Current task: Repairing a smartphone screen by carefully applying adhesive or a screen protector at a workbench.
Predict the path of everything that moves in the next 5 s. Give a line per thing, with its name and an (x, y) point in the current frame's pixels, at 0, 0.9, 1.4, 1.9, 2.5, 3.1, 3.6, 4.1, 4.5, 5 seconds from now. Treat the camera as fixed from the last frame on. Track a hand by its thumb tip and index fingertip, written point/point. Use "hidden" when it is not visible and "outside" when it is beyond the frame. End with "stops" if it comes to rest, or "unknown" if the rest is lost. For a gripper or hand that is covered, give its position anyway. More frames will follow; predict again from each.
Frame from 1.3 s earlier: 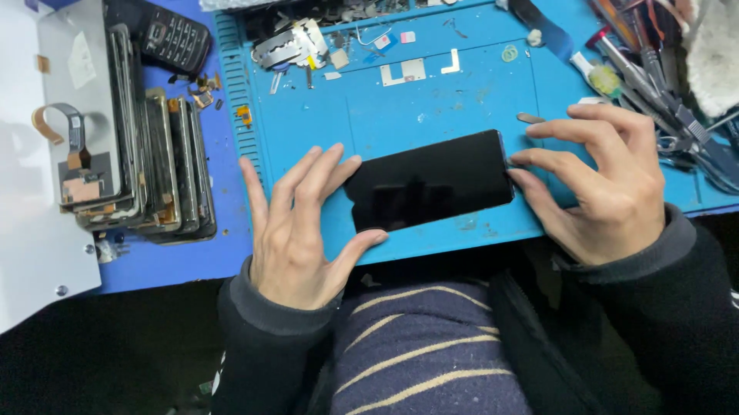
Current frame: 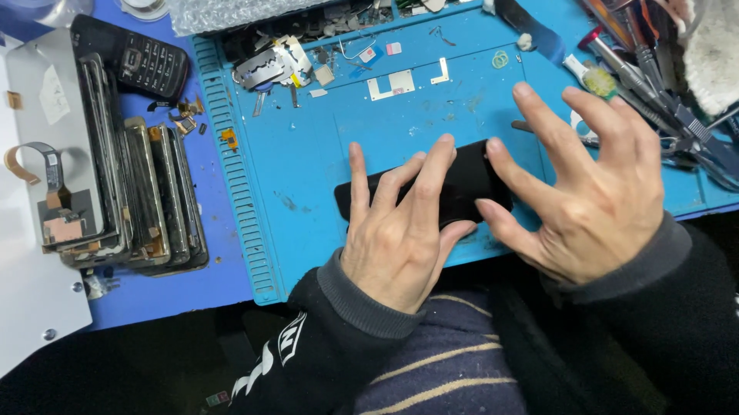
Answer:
right hand: (486, 204)/(498, 148) (492, 196)/(486, 152) (474, 189)/(474, 141) (465, 190)/(470, 141) (483, 154)/(474, 137) (503, 183)/(495, 166) (489, 205)/(506, 157) (487, 186)/(507, 142) stops

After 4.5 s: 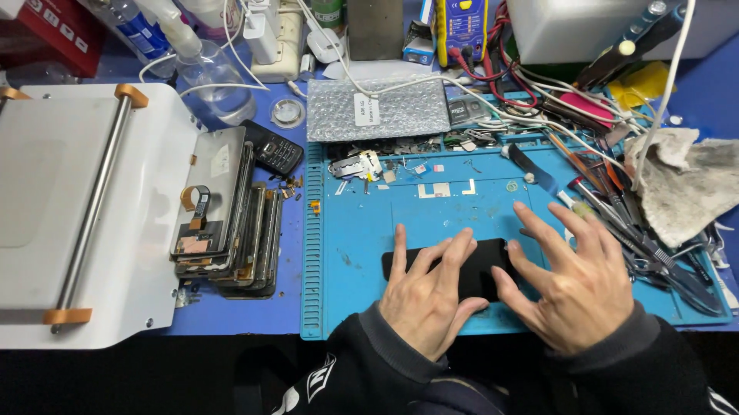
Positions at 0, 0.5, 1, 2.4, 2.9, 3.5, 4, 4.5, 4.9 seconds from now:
black smartphone: (453, 273) (455, 274) (456, 274) (457, 275) (456, 275) (456, 277) (457, 298) (453, 313) (449, 309)
left hand: (485, 309)/(465, 231) (488, 308)/(467, 230) (490, 307)/(471, 229) (491, 309)/(468, 231) (486, 304)/(468, 242) (487, 309)/(494, 233) (478, 325)/(453, 267) (474, 327)/(457, 284) (473, 321)/(440, 283)
right hand: (500, 276)/(514, 251) (504, 278)/(515, 252) (498, 261)/(510, 230) (524, 257)/(529, 244) (515, 258)/(517, 240) (505, 273)/(505, 254) (521, 293)/(520, 281) (518, 307)/(509, 301) (479, 312)/(468, 302)

